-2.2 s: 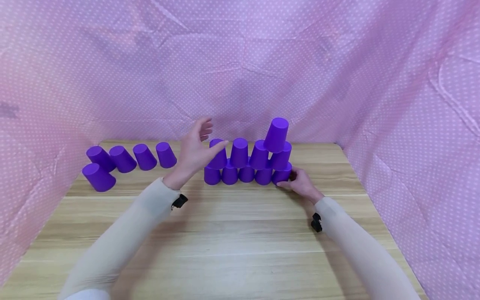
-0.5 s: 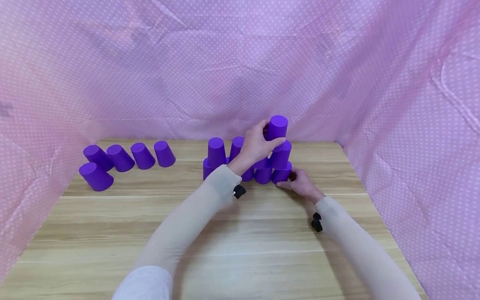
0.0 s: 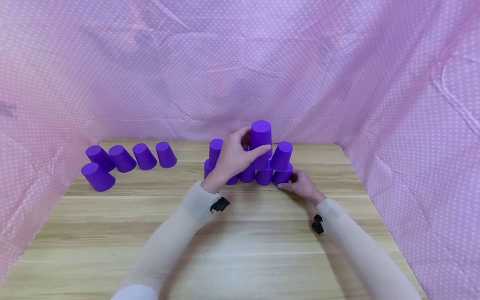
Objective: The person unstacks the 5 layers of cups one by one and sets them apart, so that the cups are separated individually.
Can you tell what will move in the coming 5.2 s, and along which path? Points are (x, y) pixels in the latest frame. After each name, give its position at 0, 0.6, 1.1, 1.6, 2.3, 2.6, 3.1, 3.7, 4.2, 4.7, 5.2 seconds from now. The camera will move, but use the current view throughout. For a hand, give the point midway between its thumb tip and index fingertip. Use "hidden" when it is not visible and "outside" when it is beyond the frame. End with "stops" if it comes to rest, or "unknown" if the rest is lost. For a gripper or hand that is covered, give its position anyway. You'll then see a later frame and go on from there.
purple plastic cup: (261, 139) (219, 144) (189, 149) (168, 161) (134, 177) (125, 178) (122, 177) (120, 176) (118, 176) stops
left hand: (264, 138) (222, 140) (190, 148) (168, 160) (131, 174) (119, 175) (113, 176) (113, 173) (134, 156) (184, 157) (212, 152)

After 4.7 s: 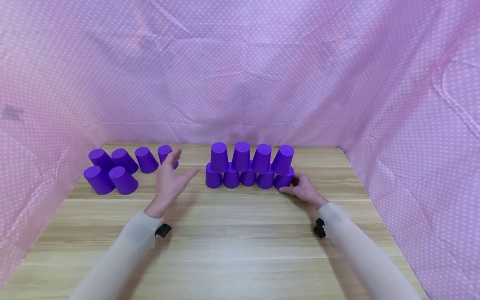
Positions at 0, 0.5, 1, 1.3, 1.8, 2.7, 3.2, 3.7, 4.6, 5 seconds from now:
purple plastic cup: (219, 157) (219, 157) (219, 157) (207, 155) (180, 163) (151, 177) (144, 178) (145, 178) (142, 177) (140, 177)
left hand: (186, 159) (214, 155) (219, 153) (206, 153) (178, 160) (142, 173) (137, 175) (137, 173) (155, 153) (203, 160)

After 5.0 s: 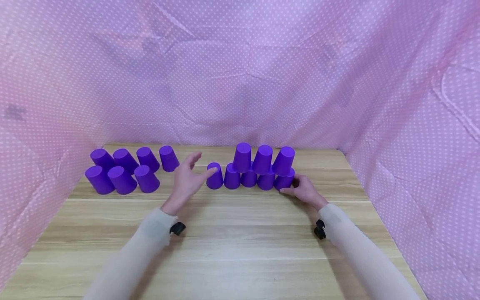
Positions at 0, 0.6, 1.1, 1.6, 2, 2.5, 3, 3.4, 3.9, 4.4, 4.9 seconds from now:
purple plastic cup: (242, 157) (242, 157) (242, 156) (236, 155) (211, 155) (182, 162) (174, 168) (170, 172) stops
left hand: (205, 161) (234, 157) (242, 156) (236, 153) (209, 154) (177, 160) (168, 168) (162, 171) (158, 174) (160, 165) (186, 158)

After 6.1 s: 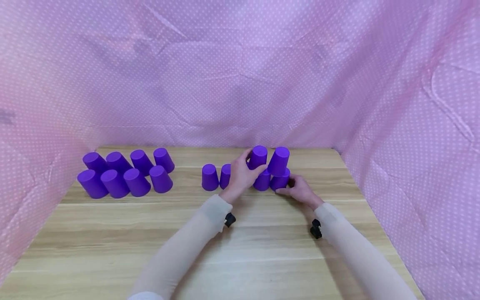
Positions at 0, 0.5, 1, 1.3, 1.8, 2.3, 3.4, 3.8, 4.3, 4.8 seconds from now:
purple plastic cup: (257, 158) (257, 158) (244, 170) (217, 173) (182, 177) (132, 182) (83, 200) stops
left hand: (258, 157) (257, 156) (243, 167) (217, 171) (178, 176) (126, 180) (71, 199) (69, 202) (74, 176) (131, 168)

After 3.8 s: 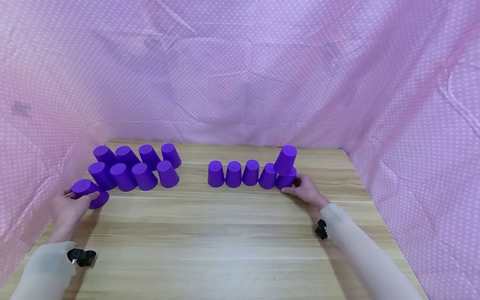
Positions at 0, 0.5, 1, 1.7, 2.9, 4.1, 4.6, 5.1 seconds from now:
purple plastic cup: (285, 160) (285, 160) (285, 160) (285, 160) (285, 160) (244, 165) (199, 174) (150, 184)
left hand: (80, 193) (85, 169) (140, 163) (203, 159) (283, 155) (246, 162) (198, 172) (145, 180)

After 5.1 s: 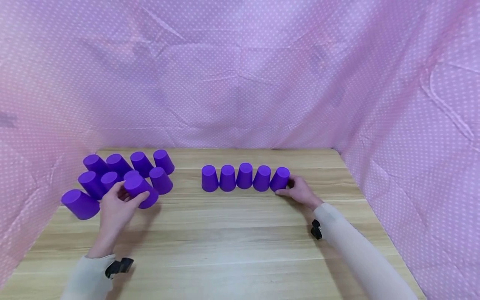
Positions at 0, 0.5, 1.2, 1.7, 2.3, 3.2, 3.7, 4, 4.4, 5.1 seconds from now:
purple plastic cup: (141, 192) (120, 200) (104, 205) stops
purple plastic cup: (209, 178) (209, 178) (209, 178) (209, 178) (209, 178) (209, 178) (209, 178) (209, 180) (209, 179) (182, 192)
left hand: (136, 188) (109, 196) (93, 204) (92, 197) (144, 180) (195, 171) (203, 172) (206, 172) (209, 174) (182, 186)

